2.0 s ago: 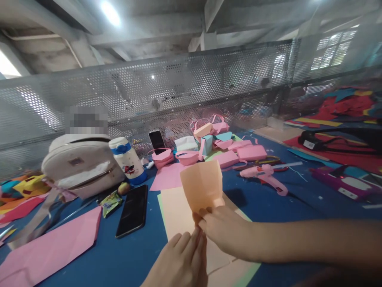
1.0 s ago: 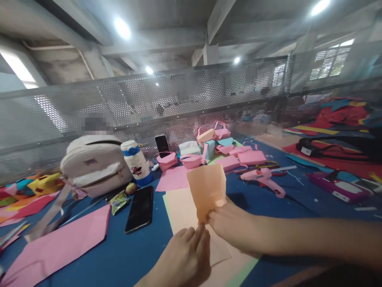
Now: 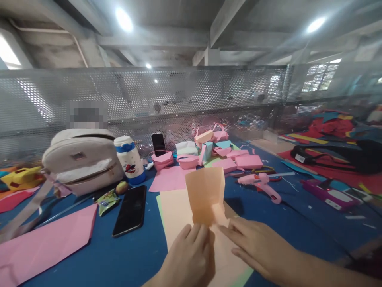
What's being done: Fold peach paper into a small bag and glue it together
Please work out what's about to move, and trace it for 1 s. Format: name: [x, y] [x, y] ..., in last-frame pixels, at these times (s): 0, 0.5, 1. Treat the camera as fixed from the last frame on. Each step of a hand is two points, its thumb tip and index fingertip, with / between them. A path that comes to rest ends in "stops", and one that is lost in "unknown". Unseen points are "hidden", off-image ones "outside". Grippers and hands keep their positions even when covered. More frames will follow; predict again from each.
left hand: [207, 245]/[210, 242] [209, 246]/[215, 229] [208, 248]/[216, 230]
right hand: [234, 248]/[217, 233] [226, 241]/[214, 227] [228, 230]/[217, 217]

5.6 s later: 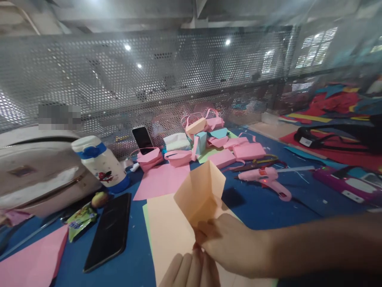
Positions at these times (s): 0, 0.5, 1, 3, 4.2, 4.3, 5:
right hand: [206, 241]/[196, 240] [217, 240]/[209, 245] [238, 247]/[215, 238] [223, 240]/[213, 242] [237, 243]/[222, 239] [233, 242]/[225, 241] [235, 232]/[213, 217]

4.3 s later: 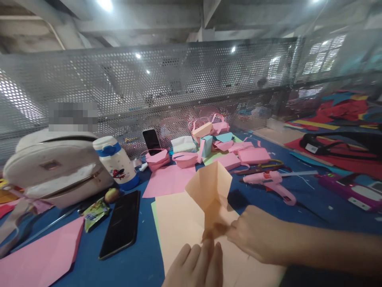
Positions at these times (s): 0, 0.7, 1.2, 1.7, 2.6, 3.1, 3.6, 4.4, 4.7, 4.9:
folded peach paper: [214, 211] [211, 211] [208, 222] [202, 210] [173, 215] [173, 212] [171, 218] [169, 222] [167, 221] [168, 229]
left hand: [209, 260]/[216, 245] [211, 260]/[218, 246] [192, 263]/[195, 272] [174, 236]/[178, 234] [170, 236]/[178, 220] [171, 237]/[181, 222] [172, 240]/[184, 224] [181, 241]/[155, 203] [184, 257]/[148, 189] [187, 263]/[165, 197]
right hand: [238, 239]/[230, 239] [240, 231]/[219, 216] [218, 239]/[224, 237] [191, 248]/[203, 226] [178, 261]/[180, 252] [189, 234]/[188, 243] [189, 239]/[191, 240] [180, 241]/[185, 238] [182, 246]/[186, 241] [182, 246]/[186, 242]

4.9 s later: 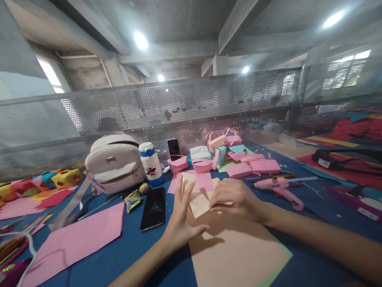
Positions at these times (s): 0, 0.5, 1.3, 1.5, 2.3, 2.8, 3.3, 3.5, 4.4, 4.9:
folded peach paper: [199, 201] [199, 201] [207, 205] [214, 211] [216, 217] [223, 220] [228, 217] [229, 220] [227, 222] [230, 219]
pink hot glue gun: [278, 186] [278, 186] [278, 186] [278, 186] [278, 186] [279, 185] [289, 197] [309, 218] [294, 229] [283, 219]
left hand: [211, 226]/[195, 181] [205, 215]/[195, 185] [206, 201]/[211, 187] [214, 213]/[212, 208] [220, 216]/[221, 220] [228, 217]/[235, 223] [231, 215]/[239, 223] [234, 216]/[241, 224] [232, 216]/[239, 225] [228, 218]/[232, 232]
right hand: [210, 207]/[211, 210] [211, 208]/[211, 209] [217, 201]/[216, 207] [223, 200]/[220, 208] [247, 208]/[241, 211] [294, 200]/[296, 197] [292, 207]/[282, 203] [308, 230]/[299, 232] [295, 242]/[273, 227] [288, 229]/[282, 241]

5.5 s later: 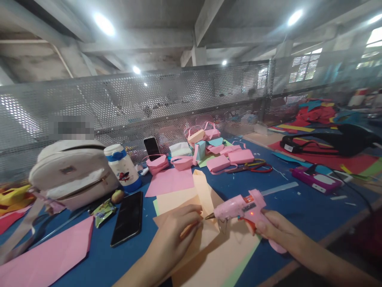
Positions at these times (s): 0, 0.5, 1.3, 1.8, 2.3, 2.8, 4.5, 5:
folded peach paper: [201, 221] [202, 220] [201, 219] [202, 218] [202, 219] [201, 219] [200, 214] [197, 213]
pink hot glue gun: [247, 210] [248, 209] [250, 209] [252, 210] [254, 211] [255, 213] [261, 226] [257, 224]
left hand: [200, 220]/[205, 232] [200, 220]/[207, 231] [197, 221]/[204, 229] [198, 219]/[204, 229] [197, 220]/[203, 230] [196, 218]/[202, 226] [195, 215]/[200, 226] [187, 215]/[195, 221]
right hand: [252, 218]/[249, 231] [253, 218]/[253, 231] [254, 218]/[257, 233] [257, 220]/[257, 232] [260, 221]/[259, 233] [260, 223]/[265, 238] [260, 236]/[243, 230] unknown

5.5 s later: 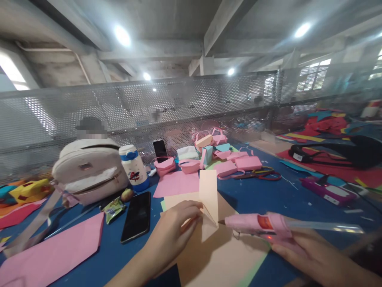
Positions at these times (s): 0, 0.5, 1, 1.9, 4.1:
pink hot glue gun: [266, 226] [263, 225] [263, 221] [261, 210] [262, 217]
right hand: [267, 246]/[248, 222] [266, 245]/[247, 222] [263, 238]/[245, 216] [260, 226]/[242, 209] [263, 234]/[247, 221]

